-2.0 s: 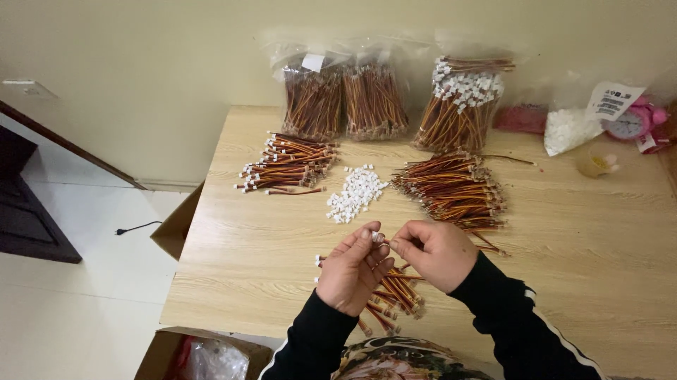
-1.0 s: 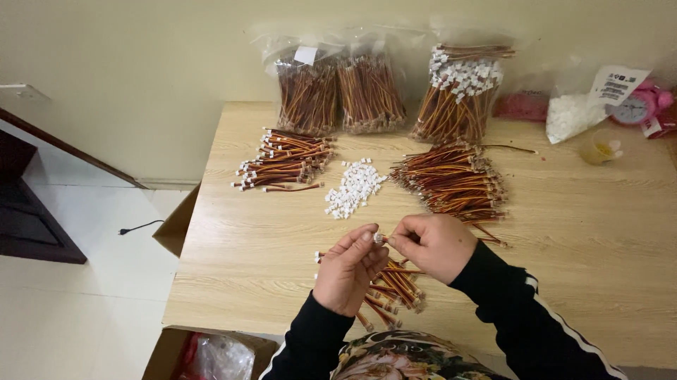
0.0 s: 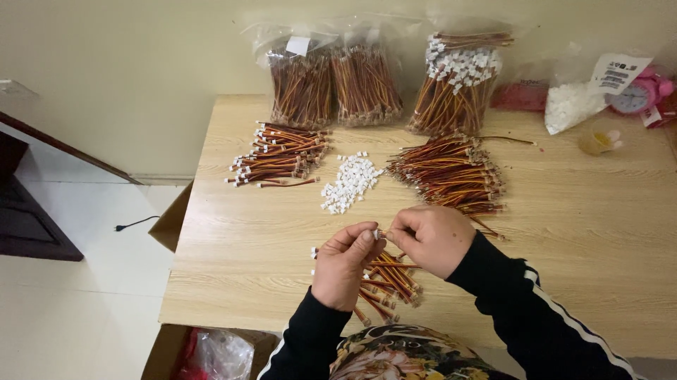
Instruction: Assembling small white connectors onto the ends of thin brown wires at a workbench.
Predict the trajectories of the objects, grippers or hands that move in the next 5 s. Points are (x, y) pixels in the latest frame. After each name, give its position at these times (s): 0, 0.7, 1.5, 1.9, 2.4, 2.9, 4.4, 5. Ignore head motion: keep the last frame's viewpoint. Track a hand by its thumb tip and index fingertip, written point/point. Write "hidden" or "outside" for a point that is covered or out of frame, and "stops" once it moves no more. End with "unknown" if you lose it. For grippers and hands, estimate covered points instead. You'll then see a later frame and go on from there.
thin brown and orange wire: (388, 235) (382, 232) (382, 228) (382, 222) (380, 223) (377, 233) (459, 247) (466, 244)
small white connector: (378, 233) (371, 230) (374, 226) (373, 219) (373, 221) hidden hidden hidden
left hand: (370, 235)/(373, 227) (368, 230)/(371, 222) (369, 226)/(372, 220) (371, 221)/(373, 215) (368, 223)/(372, 218) (370, 238)/(371, 234) (433, 250)/(450, 237) (428, 243)/(446, 229)
right hand: (390, 232)/(402, 241) (386, 234)/(391, 237) (386, 228)/(390, 234) (383, 224)/(390, 229) (380, 223)/(385, 228) (376, 235)/(385, 242) (471, 247)/(466, 249) (488, 262)/(488, 261)

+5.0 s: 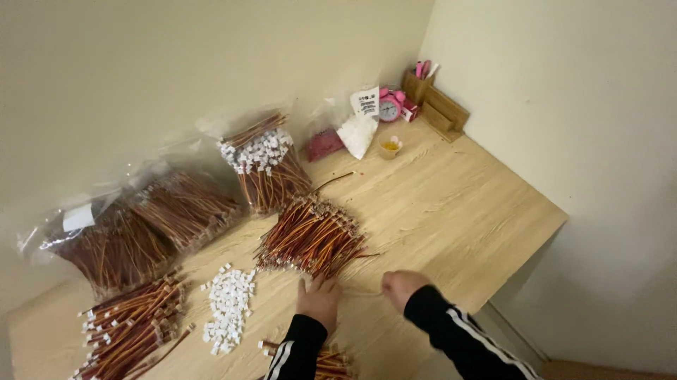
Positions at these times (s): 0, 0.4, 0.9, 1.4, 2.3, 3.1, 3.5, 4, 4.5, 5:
thin brown and orange wire: (362, 292) (367, 304) (401, 289) (330, 283) (288, 326) (284, 322) (287, 313) (291, 308) (277, 323) (288, 320)
left hand: (333, 314)/(340, 289) (334, 308)/(344, 289) (324, 304)/(338, 296) (220, 309)/(219, 285) (284, 342)/(286, 320) (277, 333)/(284, 327) (270, 344)/(279, 347) (252, 358)/(260, 360) (282, 334)/(287, 323) (269, 346)/(275, 342)
right hand: (385, 296)/(385, 295) (388, 289)/(387, 291) (418, 283)/(414, 280) (350, 274)/(341, 258) (293, 316)/(291, 319) (278, 313)/(285, 316) (300, 284)/(304, 292) (323, 265)/(320, 264) (279, 323)/(283, 324) (301, 299)/(307, 305)

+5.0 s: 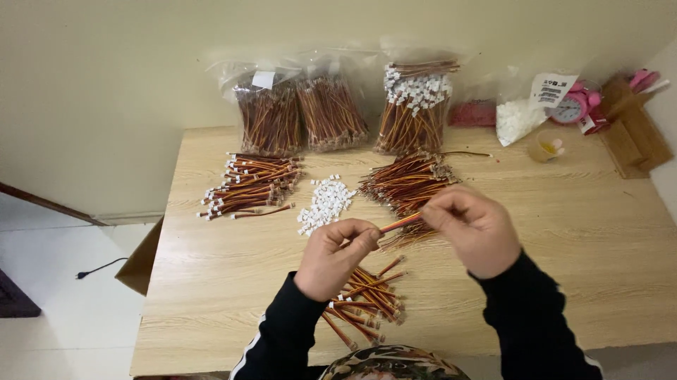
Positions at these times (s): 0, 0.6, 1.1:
thin brown and orange wire: (403, 222) (380, 230) (373, 240)
left hand: (377, 232)/(380, 234) (362, 233)/(365, 236) (361, 241)/(360, 248)
right hand: (425, 210)/(428, 218) (405, 215)/(401, 210) (379, 237)/(383, 241)

